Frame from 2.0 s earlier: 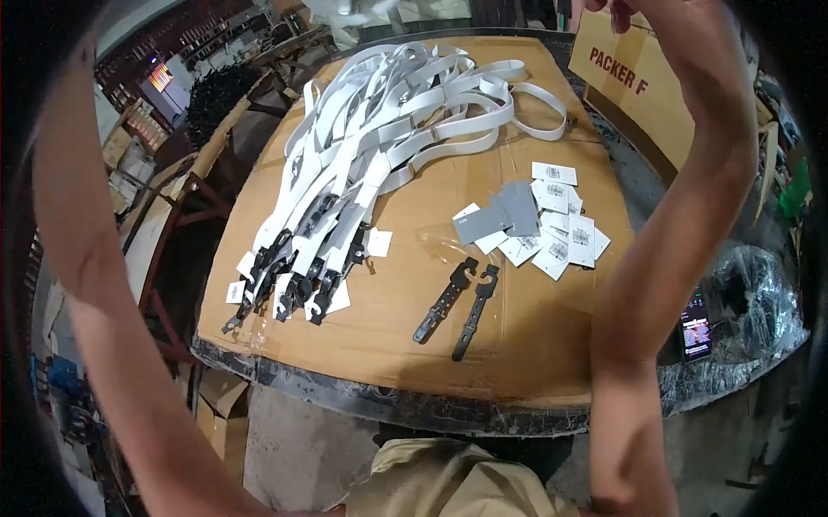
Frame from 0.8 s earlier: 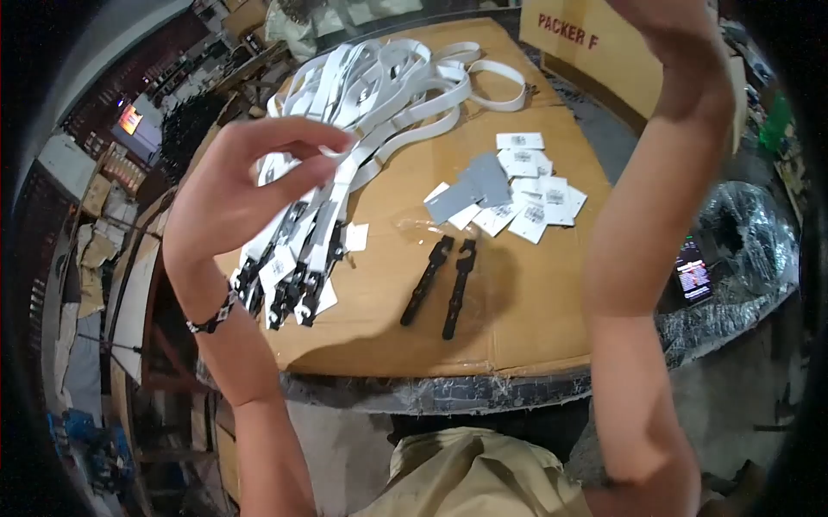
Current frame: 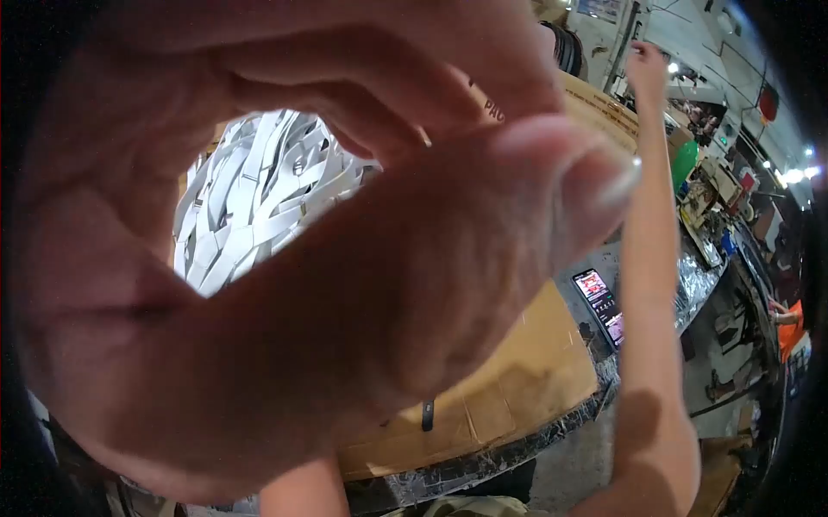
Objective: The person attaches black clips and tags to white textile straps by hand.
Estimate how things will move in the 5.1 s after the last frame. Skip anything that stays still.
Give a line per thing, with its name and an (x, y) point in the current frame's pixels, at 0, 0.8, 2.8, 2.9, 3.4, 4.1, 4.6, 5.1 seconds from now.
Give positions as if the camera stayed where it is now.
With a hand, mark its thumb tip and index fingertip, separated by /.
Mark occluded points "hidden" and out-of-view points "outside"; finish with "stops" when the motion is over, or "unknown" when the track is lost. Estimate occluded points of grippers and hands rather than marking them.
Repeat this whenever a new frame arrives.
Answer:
white Y-shaped suspender strap: hidden hidden hidden (320, 132) (322, 120) (356, 129) (346, 265) (258, 291)
left hand: (544, 167)/(411, 81) (499, 227)/(477, 151) unknown
right hand: (631, 59)/(633, 50) (601, 150)/(603, 144) unknown

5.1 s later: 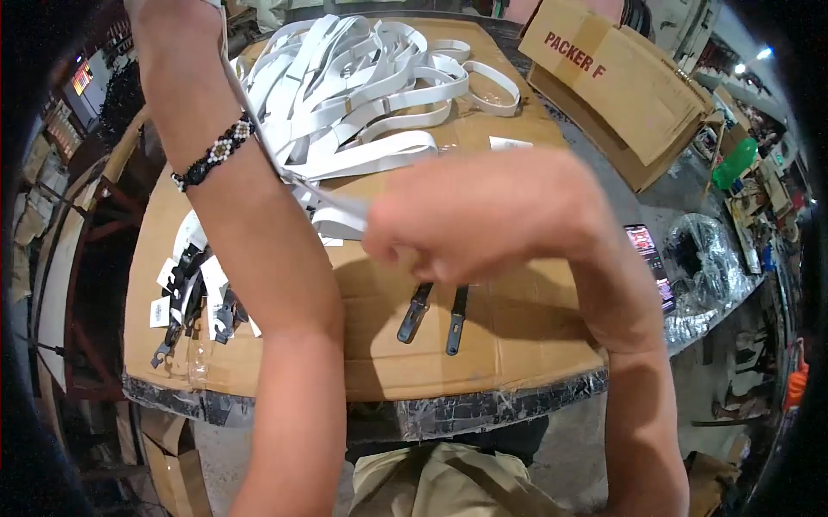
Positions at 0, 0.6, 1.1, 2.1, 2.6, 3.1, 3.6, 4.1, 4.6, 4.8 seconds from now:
white Y-shaped suspender strap: (285, 168) (247, 96) (314, 166) (328, 148) (377, 58) (397, 46) (431, 72) (413, 68) (393, 73) (396, 81)
black plastic hanger clip: (417, 310) (463, 247) outside outside outside outside outside outside outside outside
right hand: (437, 246)/(426, 238) (504, 212)/(469, 190) outside outside outside outside unknown

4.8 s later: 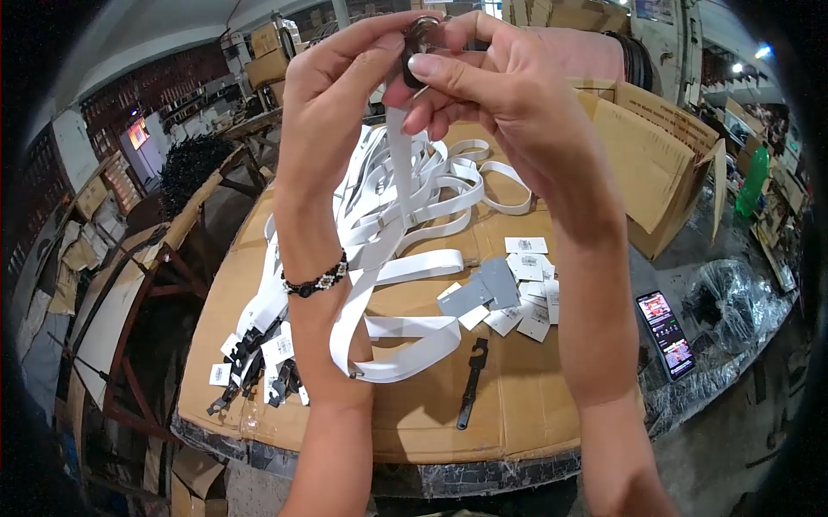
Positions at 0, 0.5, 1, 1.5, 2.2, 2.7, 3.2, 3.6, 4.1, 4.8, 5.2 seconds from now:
white Y-shaped suspender strap: (389, 235) (388, 233) (386, 242) (415, 242) (476, 258) (463, 271) (460, 287) (443, 291) (450, 288) (433, 312) (427, 319)
black plastic hanger clip: (413, 62) (402, 52) (402, 31) (448, 1) outside outside outside (512, 1) (550, 9) (525, 13) (548, 23)
left hand: (380, 36)/(411, 17) (368, 37)/(388, 17) (369, 41)/(401, 22) (413, 43)/(439, 19) (446, 37)/(466, 2) (508, 30)/outside (514, 39)/(489, 9) (496, 50)/(481, 35) (527, 58)/(516, 40) (515, 50)/(479, 61) (515, 53)/(490, 57)
right hand: (416, 64)/(421, 58) (411, 52)/(422, 48) (379, 68)/outside outside outside outside (541, 7)/outside (529, 10)/outside (560, 13)/outside (558, 21)/outside (596, 44)/(566, 8)

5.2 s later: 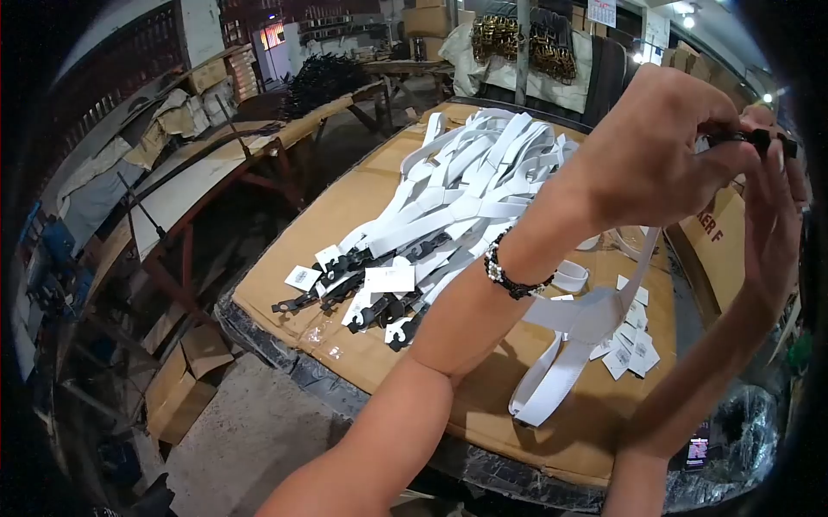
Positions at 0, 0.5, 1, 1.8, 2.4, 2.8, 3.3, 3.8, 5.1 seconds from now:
white Y-shaped suspender strap: (595, 313) (598, 309) (601, 310) (650, 275) (653, 288) (632, 307) (644, 315) (632, 321) (649, 278)
black plastic hanger clip: (754, 138) (735, 124) (740, 146) (758, 151) (763, 154) (753, 162) (747, 151) (736, 157) (763, 161)
left hand: (741, 156)/(723, 145) (723, 146)/(709, 135) (735, 159)/(719, 148) (749, 164)/(752, 137) (746, 166)/(748, 142) (740, 173)/(732, 147) (738, 143)/(737, 180) (727, 142)/(730, 182) (742, 201)/(740, 152)
right hand: (770, 167)/(760, 126) (750, 142)/(740, 112) (749, 154)/(737, 128) (779, 174)/(767, 144) (772, 164)/(768, 144) (763, 170)/(760, 153) (752, 152)/(747, 140) (743, 143)/(741, 127) (782, 160)/(768, 131)

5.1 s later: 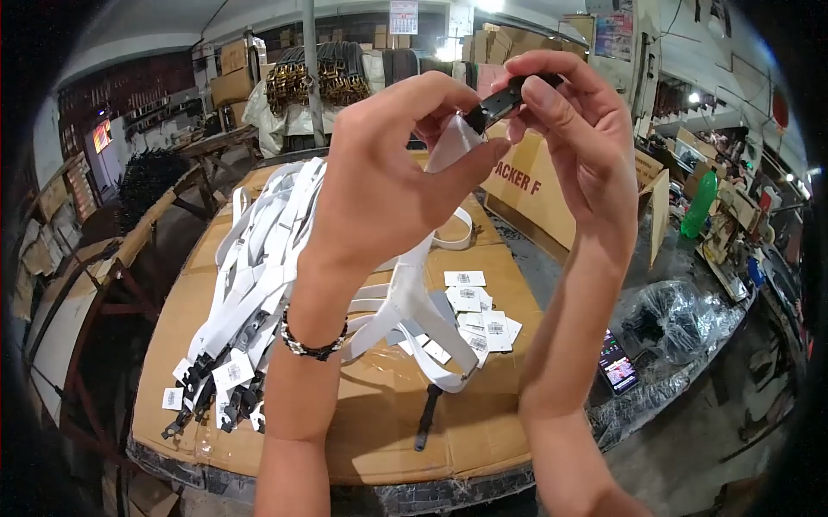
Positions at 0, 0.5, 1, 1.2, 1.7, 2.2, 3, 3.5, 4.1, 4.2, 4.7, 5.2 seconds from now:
white Y-shaped suspender strap: (406, 291) (403, 284) (406, 288) (404, 286) (450, 308) (446, 309) (402, 285) (380, 273) (296, 254) (298, 256) (302, 262) (318, 262)
black plastic hanger clip: (508, 100) (511, 116) (520, 105) (514, 93) (522, 88) (506, 84) (451, 111) hidden hidden hidden hidden (246, 57)
left hand: (496, 156)/(475, 107) (496, 146)/(492, 111) (507, 137)/(484, 103) (499, 130)/(473, 104) (497, 166)/(496, 141) (488, 155)/(500, 143) (473, 139)/(456, 132) (368, 88)/(377, 95) (216, 83)/(241, 95) (217, 85)/(243, 95) (230, 76)/(254, 90) (258, 79)/(279, 81)
right hand: (533, 82)/(510, 63) (534, 101)/(512, 90) (543, 94)/(521, 70) (532, 90)/(510, 62) (530, 58)/(528, 34) (507, 81)/(488, 80) (491, 78)/(471, 40) (514, 77)/(497, 80) (441, 250)/(446, 252) (440, 267)/(444, 267) (452, 284)/(459, 283) (468, 232)/(475, 232)

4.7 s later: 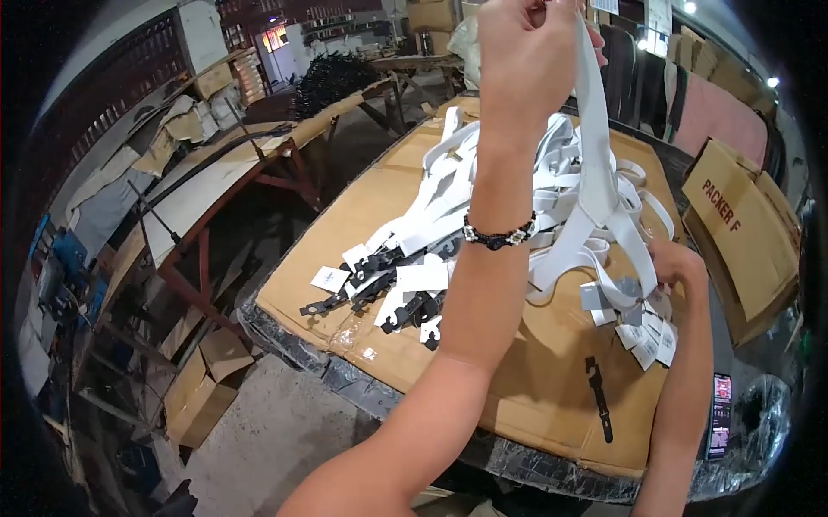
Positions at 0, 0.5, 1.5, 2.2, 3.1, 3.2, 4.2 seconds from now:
white Y-shaped suspender strap: (596, 200) (610, 208) (630, 218) (661, 232) (678, 238) (675, 237) (653, 232)
black plastic hanger clip: hidden outside (667, 18) (718, 53) (734, 50) (732, 49) hidden
paper tag with string: hidden (674, 283) (752, 248) (752, 222) (746, 231) (739, 227) (746, 200)
left hand: outside/(592, 21) (602, 14)/(614, 27) (662, 41)/(646, 12) (678, 37)/(699, 27) (697, 53)/(713, 34) (697, 53)/(712, 33) (709, 53)/(722, 73)
right hand: (649, 281)/(655, 284) (690, 241)/(694, 244) (763, 162)/(761, 167) (765, 155)/(757, 154) (758, 162)/(748, 152) (755, 160)/(745, 152) (758, 141)/(744, 121)

